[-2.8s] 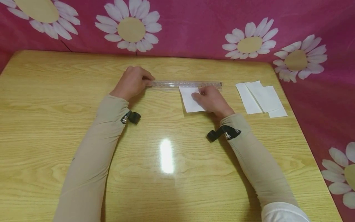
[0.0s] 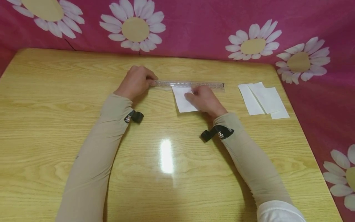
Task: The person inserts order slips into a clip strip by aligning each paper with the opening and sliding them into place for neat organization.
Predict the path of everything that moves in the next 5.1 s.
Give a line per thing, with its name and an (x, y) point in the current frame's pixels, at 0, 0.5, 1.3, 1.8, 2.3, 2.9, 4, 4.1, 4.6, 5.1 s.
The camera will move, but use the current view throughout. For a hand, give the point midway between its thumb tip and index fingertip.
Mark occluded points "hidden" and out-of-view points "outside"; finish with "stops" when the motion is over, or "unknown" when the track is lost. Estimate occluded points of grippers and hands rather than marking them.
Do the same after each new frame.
white paper order slip: (185, 99) (183, 99) (180, 99) (176, 99) (172, 100) (170, 99) (163, 97) (163, 97) (161, 97) (158, 98)
right hand: (191, 99) (188, 98) (185, 98) (181, 99) (179, 99) (177, 99) (172, 96) (171, 96) (169, 97) (167, 97)

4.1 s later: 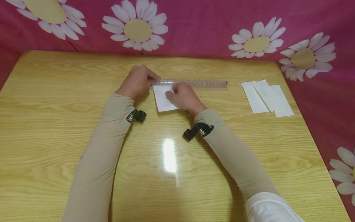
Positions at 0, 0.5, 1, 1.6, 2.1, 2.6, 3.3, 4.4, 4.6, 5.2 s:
white paper order slip: (166, 97) (164, 97) (162, 99) (159, 100) (158, 100) stops
right hand: (174, 97) (172, 97) (170, 97) (171, 98) (170, 96) (172, 101) (190, 91) (225, 82) (232, 82) (243, 80)

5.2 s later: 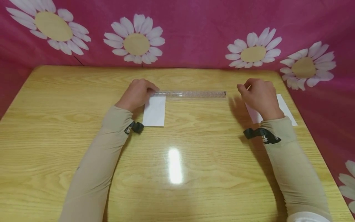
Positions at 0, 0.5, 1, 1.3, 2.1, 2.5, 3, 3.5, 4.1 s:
right hand: (240, 89) (245, 91) (248, 95) (251, 96) (258, 100) (263, 100) (267, 101) stops

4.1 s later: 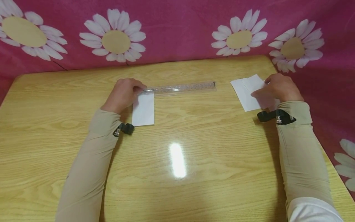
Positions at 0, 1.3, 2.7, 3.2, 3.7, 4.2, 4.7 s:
white paper order slip: (258, 92) (261, 89) (249, 82) (247, 82) (244, 84) (241, 85) (239, 86)
right hand: (258, 91) (257, 88) (247, 79) (243, 78) (240, 78) (237, 80) (235, 82)

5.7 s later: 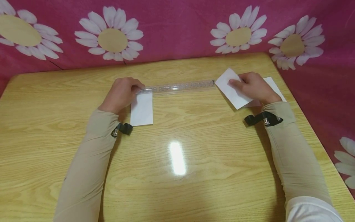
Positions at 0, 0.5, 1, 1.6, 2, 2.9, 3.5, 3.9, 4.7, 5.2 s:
white paper order slip: (235, 89) (233, 90) (232, 92) (230, 93) (230, 94) (228, 94) (227, 93) (223, 95) (220, 96) (218, 96)
right hand: (229, 84) (227, 85) (227, 88) (225, 89) (224, 92) (224, 90) (223, 90) (220, 92) (219, 93) (217, 94)

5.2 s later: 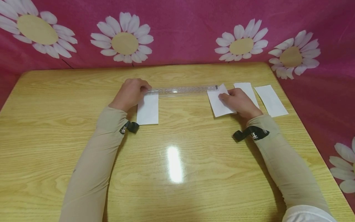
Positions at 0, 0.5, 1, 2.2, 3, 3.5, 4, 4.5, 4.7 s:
white paper order slip: (221, 101) (219, 101) (218, 101) (215, 101) (211, 101) (210, 102) (208, 102) stops
right hand: (220, 99) (219, 99) (218, 100) (216, 99) (212, 100) (211, 101) stops

